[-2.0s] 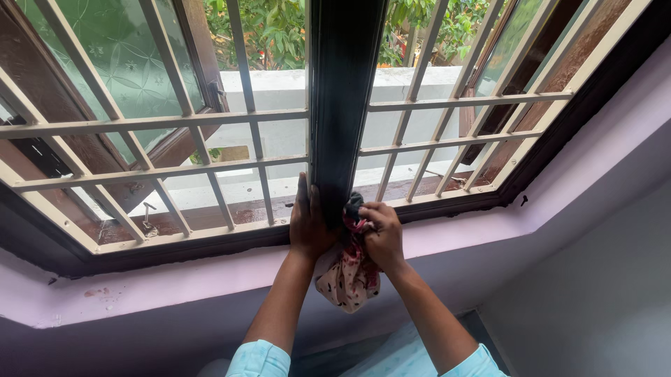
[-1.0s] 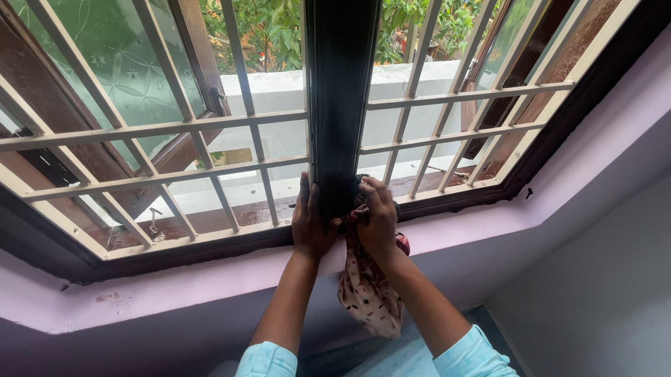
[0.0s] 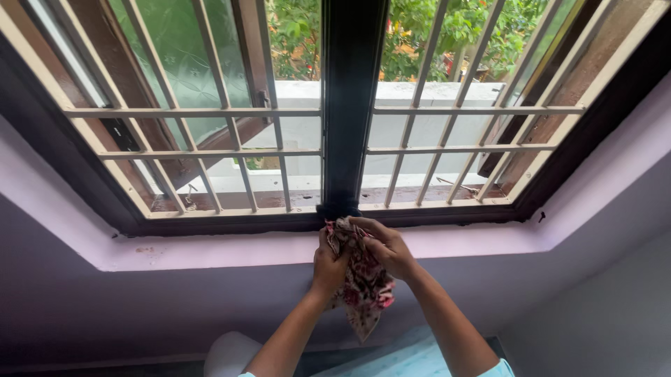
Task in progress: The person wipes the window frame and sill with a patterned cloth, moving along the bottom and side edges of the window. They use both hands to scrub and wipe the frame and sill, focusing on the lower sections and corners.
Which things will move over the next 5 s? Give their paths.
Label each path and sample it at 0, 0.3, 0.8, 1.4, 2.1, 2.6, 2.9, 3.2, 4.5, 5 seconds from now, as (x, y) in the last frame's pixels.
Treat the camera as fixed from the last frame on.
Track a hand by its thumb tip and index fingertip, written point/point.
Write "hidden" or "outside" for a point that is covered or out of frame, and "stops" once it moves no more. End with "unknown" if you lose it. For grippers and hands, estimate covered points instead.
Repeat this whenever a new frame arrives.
pink and black patterned cloth: (360, 270) (312, 234) (311, 187) (299, 218) (306, 210) (301, 226) (308, 211) (303, 221) (311, 236) (326, 221)
left hand: (349, 243)/(338, 224) (295, 203)/(288, 187) (351, 167)/(323, 138) (333, 209)/(320, 191) (323, 191)/(310, 172) (322, 227)/(317, 215) (329, 202)/(322, 194) (334, 222)/(323, 219) (333, 228)/(326, 224) (321, 226)/(327, 206)
right hand: (365, 240)/(352, 220) (403, 224)/(400, 214) (405, 232)/(403, 222) (407, 229)/(406, 222) (410, 230)/(410, 224) (409, 227)/(410, 221) (410, 229)/(411, 224) (410, 228)/(411, 223) (412, 231)/(412, 227) (413, 230)/(413, 228)

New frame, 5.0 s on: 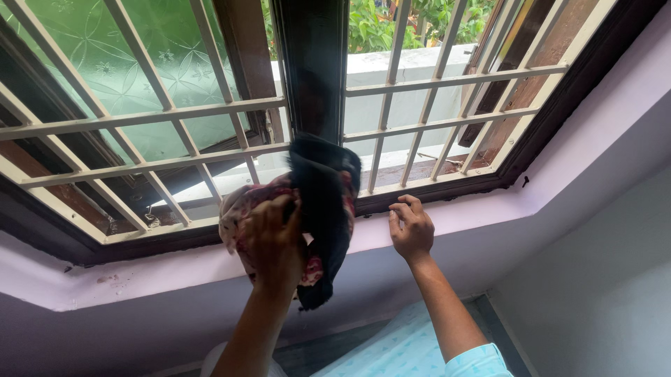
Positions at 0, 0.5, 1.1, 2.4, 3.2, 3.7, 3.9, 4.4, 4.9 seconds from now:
pink and black patterned cloth: (299, 220) (306, 240) (304, 235) (302, 253) (395, 231) (340, 245) (304, 248) (170, 268) (114, 292)
left hand: (293, 226)/(297, 204) (320, 253)/(324, 227) (320, 251)/(313, 225) (315, 276)/(291, 243) (406, 266)/(390, 235) (352, 269)/(333, 239) (311, 272)/(290, 242) (170, 284)/(150, 262) (127, 287)/(94, 270)
right hand: (392, 212)/(392, 210) (395, 216)/(391, 213) (361, 196)/(356, 190) (316, 267)/(323, 236) (408, 240)/(418, 220) (353, 257)/(366, 228) (320, 262)/(330, 232) (204, 292)/(211, 261) (141, 316)/(145, 280)

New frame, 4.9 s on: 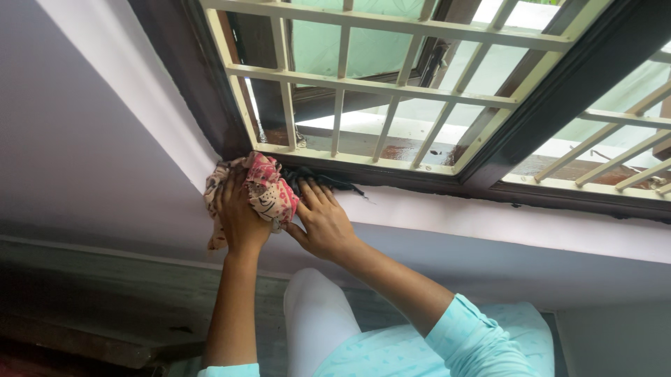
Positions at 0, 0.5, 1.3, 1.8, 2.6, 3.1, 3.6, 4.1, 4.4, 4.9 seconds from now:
pink and black patterned cloth: (265, 193) (309, 196) (564, 228) outside (616, 246) (512, 233) (409, 212) (332, 201) (364, 208) (411, 213)
left hand: (275, 191)/(253, 165) (325, 204)/(302, 180) (590, 279)/(573, 235) outside (636, 291)/(607, 238) (521, 264)/(499, 229) (417, 224)/(404, 211) (337, 191)/(323, 192) (385, 210)/(362, 197) (428, 227)/(411, 205)
right hand: (285, 224)/(292, 191) (328, 230)/(335, 199) (582, 250)/(602, 228) outside (606, 263)/(645, 244) (511, 254)/(550, 227) (405, 247)/(434, 205) (335, 246)/(356, 200) (378, 242)/(388, 208) (418, 248)/(432, 213)

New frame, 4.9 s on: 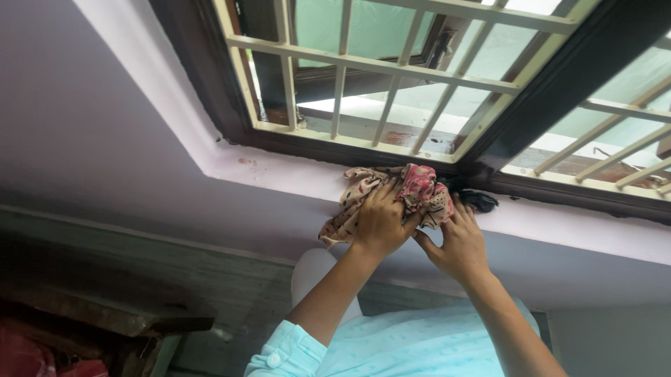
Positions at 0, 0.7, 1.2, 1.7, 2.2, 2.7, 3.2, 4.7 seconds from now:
pink and black patterned cloth: (409, 197) (250, 157) (261, 160) (407, 189) (522, 220) (461, 205) (302, 162) (506, 220)
left hand: (425, 211)/(410, 189) (251, 156)/(248, 147) (287, 164)/(257, 148) (437, 211)/(401, 176) (555, 252)/(523, 204) (478, 228)/(460, 187) (307, 178)/(295, 160) (528, 242)/(527, 216)
right hand: (414, 232)/(431, 198) (261, 218)/(269, 166) (280, 218)/(283, 173) (414, 237)/(417, 203) (520, 264)/(530, 239) (452, 249)/(467, 220) (324, 230)/(336, 174) (556, 241)/(557, 227)

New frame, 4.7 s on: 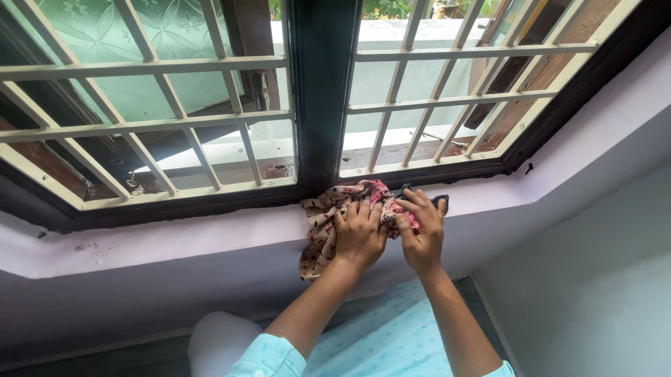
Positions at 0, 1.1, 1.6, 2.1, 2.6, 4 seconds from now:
pink and black patterned cloth: (362, 213) (172, 239) (151, 252) (303, 220) (439, 204) (290, 224)
left hand: (386, 225)/(378, 203) (148, 246)/(148, 243) (148, 263)/(125, 251) (303, 231)/(282, 215) (462, 244)/(439, 199) (269, 244)/(269, 228)
right hand: (399, 216)/(398, 204) (184, 265)/(170, 232) (171, 272)/(159, 244) (314, 233)/(314, 212) (461, 200)/(462, 192) (320, 253)/(310, 219)

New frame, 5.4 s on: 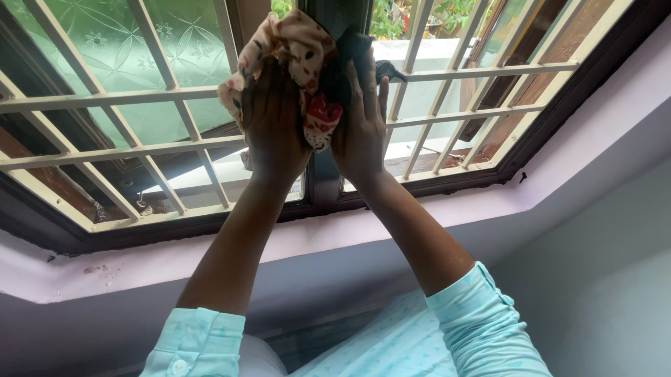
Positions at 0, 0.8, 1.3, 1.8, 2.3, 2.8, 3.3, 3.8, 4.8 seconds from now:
pink and black patterned cloth: (309, 84) (313, 181) (315, 206) (321, 170) (307, 189) (310, 197) (308, 192) (318, 197) (319, 201)
left hand: (315, 113)/(287, 78) (317, 195)/(314, 180) (292, 213)/(292, 189) (302, 166)/(286, 143) (307, 183)/(302, 168) (299, 198)/(294, 187) (309, 193)/(293, 172) (308, 210)/(299, 205) (323, 212)/(292, 182)
right hand: (337, 107)/(354, 63) (333, 190)/(339, 163) (353, 196)/(356, 191) (365, 158)/(366, 135) (338, 187)/(343, 170) (346, 200)/(349, 189) (340, 198)/(346, 177) (365, 197)/(368, 184) (361, 200)/(362, 181)

